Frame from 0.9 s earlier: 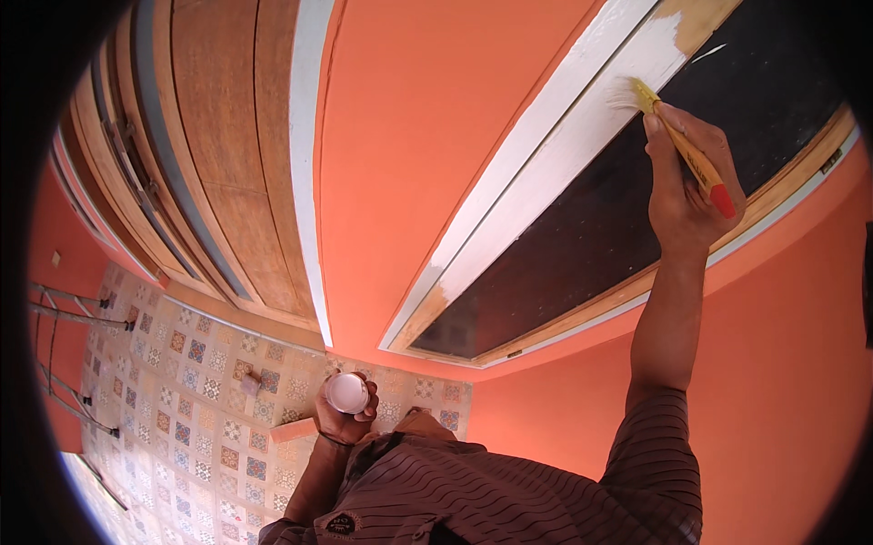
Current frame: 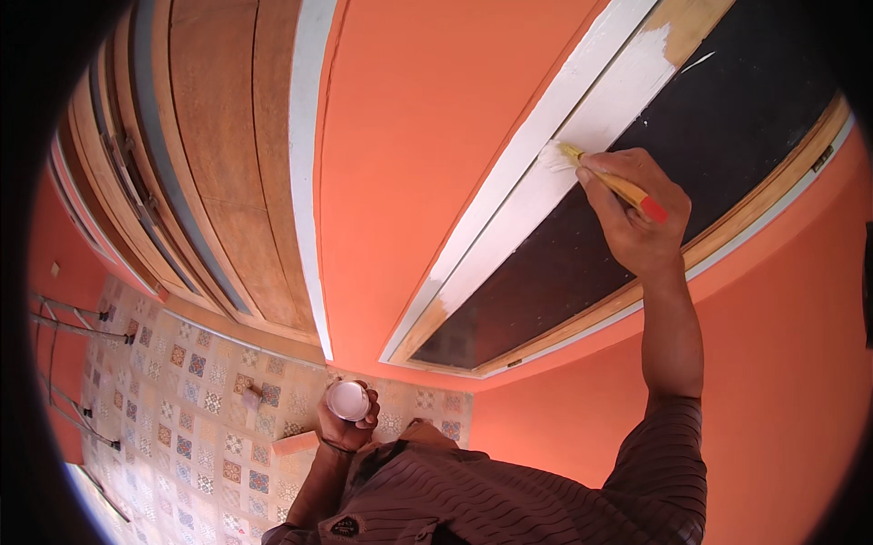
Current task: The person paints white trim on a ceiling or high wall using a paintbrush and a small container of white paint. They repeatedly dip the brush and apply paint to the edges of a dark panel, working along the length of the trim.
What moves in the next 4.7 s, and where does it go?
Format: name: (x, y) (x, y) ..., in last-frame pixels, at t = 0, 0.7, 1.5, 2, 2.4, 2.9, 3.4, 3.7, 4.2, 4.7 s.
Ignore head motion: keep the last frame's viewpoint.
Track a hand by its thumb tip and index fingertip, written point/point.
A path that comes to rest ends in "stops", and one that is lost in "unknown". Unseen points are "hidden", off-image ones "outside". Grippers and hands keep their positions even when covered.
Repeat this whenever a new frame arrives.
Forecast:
yellow paintbrush with red tip: (607, 178) (609, 177) (712, 88) (722, 115) (619, 224) (550, 241) (604, 183) (604, 201) (560, 254) (614, 194)
right hand: (589, 174)/(589, 161) (609, 177)/(602, 157) (693, 82)/(695, 73) (700, 94)/(717, 82) (606, 203)/(612, 190) (552, 238)/(544, 228) (575, 178)/(595, 164) (580, 182)/(606, 182) (536, 241)/(558, 234) (578, 179)/(608, 174)

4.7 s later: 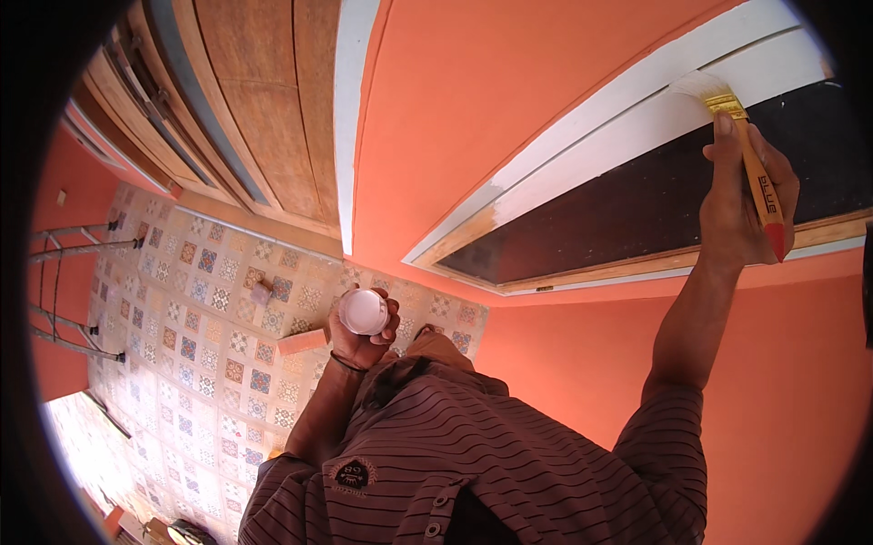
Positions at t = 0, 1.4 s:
yellow paintbrush with red tip: (747, 155) (677, 205)
right hand: (713, 121)/(745, 131) (651, 172)/(679, 167)

